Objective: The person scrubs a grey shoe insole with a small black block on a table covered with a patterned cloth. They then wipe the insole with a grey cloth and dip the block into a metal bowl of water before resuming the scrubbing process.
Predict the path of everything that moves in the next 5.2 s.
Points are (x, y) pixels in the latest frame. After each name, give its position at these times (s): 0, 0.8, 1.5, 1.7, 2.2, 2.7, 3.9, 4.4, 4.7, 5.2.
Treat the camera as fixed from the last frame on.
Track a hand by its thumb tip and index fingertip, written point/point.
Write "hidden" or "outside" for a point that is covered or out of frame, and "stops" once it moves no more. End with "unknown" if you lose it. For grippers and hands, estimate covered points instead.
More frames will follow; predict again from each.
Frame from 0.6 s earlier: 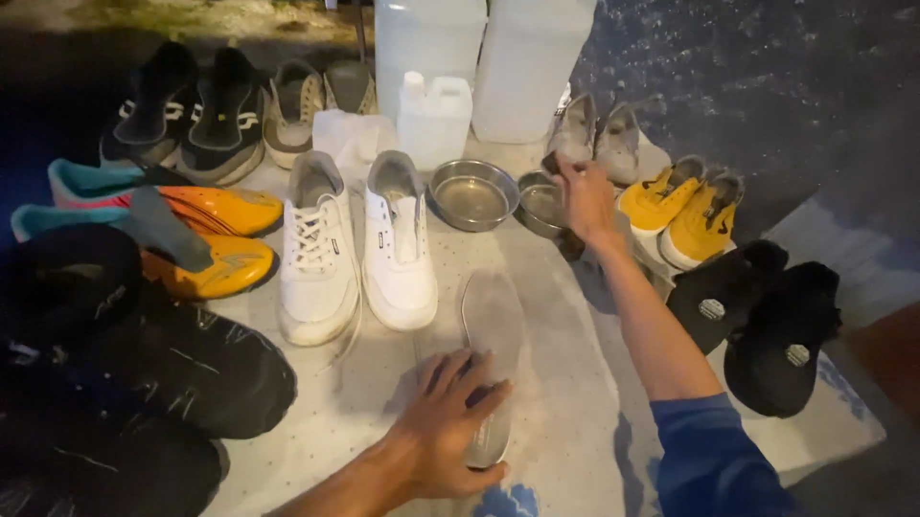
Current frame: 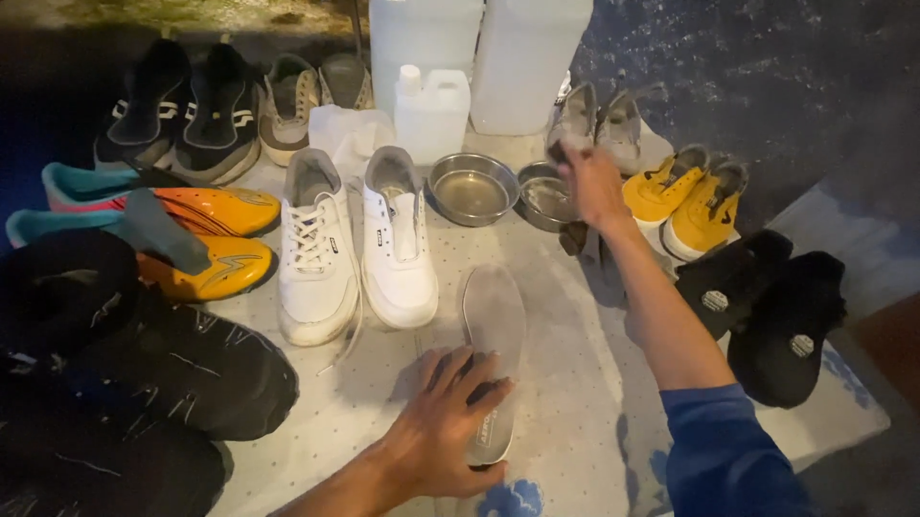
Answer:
small black scrubbing block: (558, 152) (555, 158) (569, 135) (564, 135) (565, 143) (575, 127) (558, 161) (561, 149) (559, 145) (556, 164)
right hand: (559, 167)/(557, 142) (561, 172)/(558, 146) (572, 150)/(576, 117) (568, 150)/(567, 119) (564, 161)/(568, 128) (574, 139)/(582, 111) (563, 174)/(563, 155) (564, 166)/(564, 140) (562, 159)/(566, 133) (559, 175)/(560, 155)

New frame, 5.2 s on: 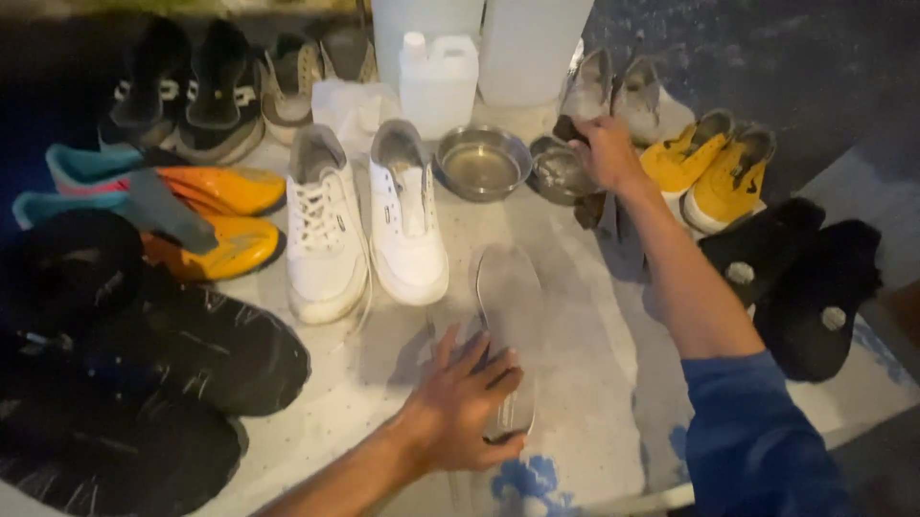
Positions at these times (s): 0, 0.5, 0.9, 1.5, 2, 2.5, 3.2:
small black scrubbing block: (568, 129) (569, 96) (610, 47) (588, 71) (573, 184) (546, 236) (544, 219)
left hand: (520, 442)/(514, 376) (517, 456)/(516, 375) (519, 454)/(516, 373) (516, 447)/(514, 372) (523, 451)/(513, 377) (531, 476)/(514, 373) (530, 468)/(554, 420)
right hand: (571, 140)/(572, 119) (574, 112)/(573, 85) (604, 64)/(638, 24) (585, 91)/(599, 55) (589, 165)/(584, 142) (552, 216)/(556, 197) (566, 225)/(534, 203)

